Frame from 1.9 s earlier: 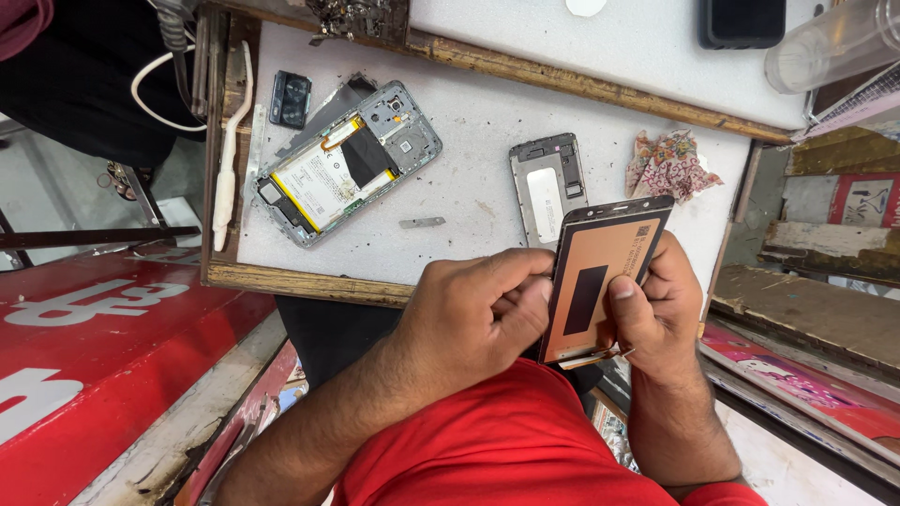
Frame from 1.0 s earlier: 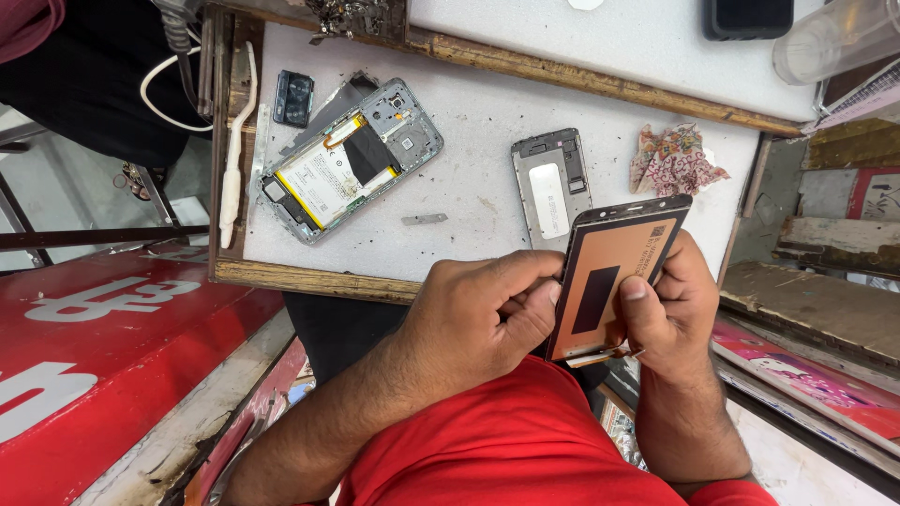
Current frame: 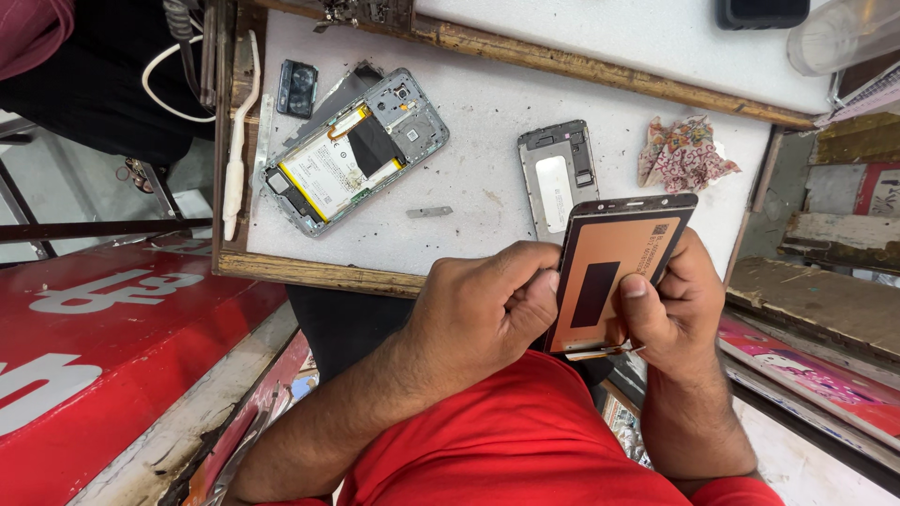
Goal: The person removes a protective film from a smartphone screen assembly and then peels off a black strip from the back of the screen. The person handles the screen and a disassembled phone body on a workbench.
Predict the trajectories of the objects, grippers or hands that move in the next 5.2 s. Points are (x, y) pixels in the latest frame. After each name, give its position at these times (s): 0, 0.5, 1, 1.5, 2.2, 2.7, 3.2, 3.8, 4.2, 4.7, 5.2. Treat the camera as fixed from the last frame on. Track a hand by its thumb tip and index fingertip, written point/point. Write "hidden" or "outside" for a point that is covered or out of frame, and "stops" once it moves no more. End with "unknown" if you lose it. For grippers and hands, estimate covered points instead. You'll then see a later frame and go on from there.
smartphone screen assembly with copper-colored back: (619, 275) (616, 273) (614, 274) (617, 274) (648, 276) (628, 279) (616, 283) (615, 279) (614, 278) (616, 278) (599, 286)
left hand: (556, 278)/(562, 262) (561, 278)/(560, 256) (546, 265)/(542, 255) (542, 265)/(538, 257) (498, 245)/(478, 259) (565, 287)/(576, 238) (548, 269)/(577, 196) (551, 267)/(575, 196) (546, 274)/(572, 195) (548, 276)/(572, 198) (542, 254)/(562, 216)
right hand: (638, 278)/(634, 251) (637, 272)/(634, 248) (621, 282)/(647, 266) (618, 282)/(648, 269) (673, 271)/(658, 217) (654, 278)/(645, 237) (636, 286)/(631, 257) (633, 279)/(624, 250) (632, 278)/(626, 249) (632, 280)/(630, 250) (622, 281)/(607, 249)

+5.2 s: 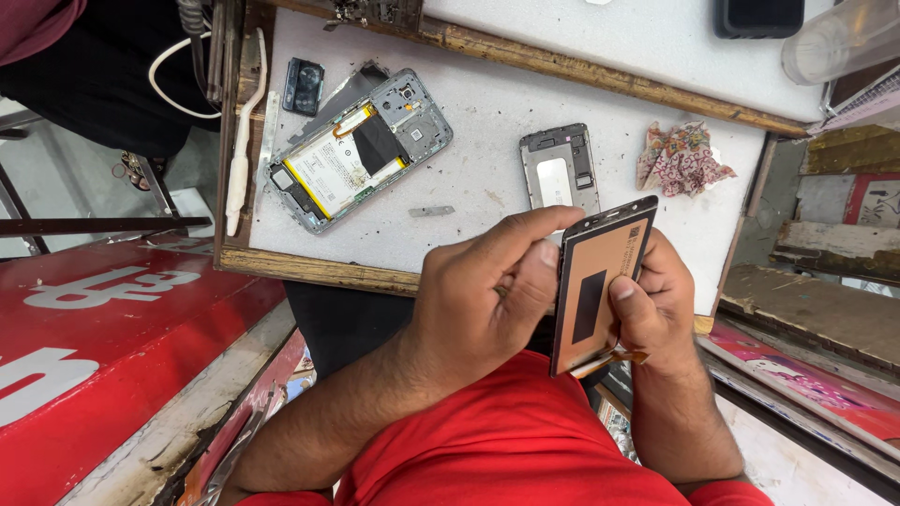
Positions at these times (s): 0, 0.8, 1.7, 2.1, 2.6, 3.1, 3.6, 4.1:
smartphone screen assembly with copper-colored back: (600, 285) (606, 286) (609, 290) (601, 290) (589, 276) (655, 280) (635, 289) (610, 286)
left hand: (549, 249)/(569, 213) (546, 246)/(552, 228) (546, 257)/(552, 229) (533, 255)/(532, 237) (525, 245)/(511, 245) (492, 248)/(476, 260) (584, 265)/(589, 239) (543, 250)/(536, 248)
right hand: (624, 280)/(609, 249) (622, 292)/(623, 265) (622, 299)/(630, 273) (610, 298)/(640, 291) (607, 282)/(628, 275) (683, 277)/(669, 241) (660, 294)/(657, 264) (622, 291)/(645, 279)

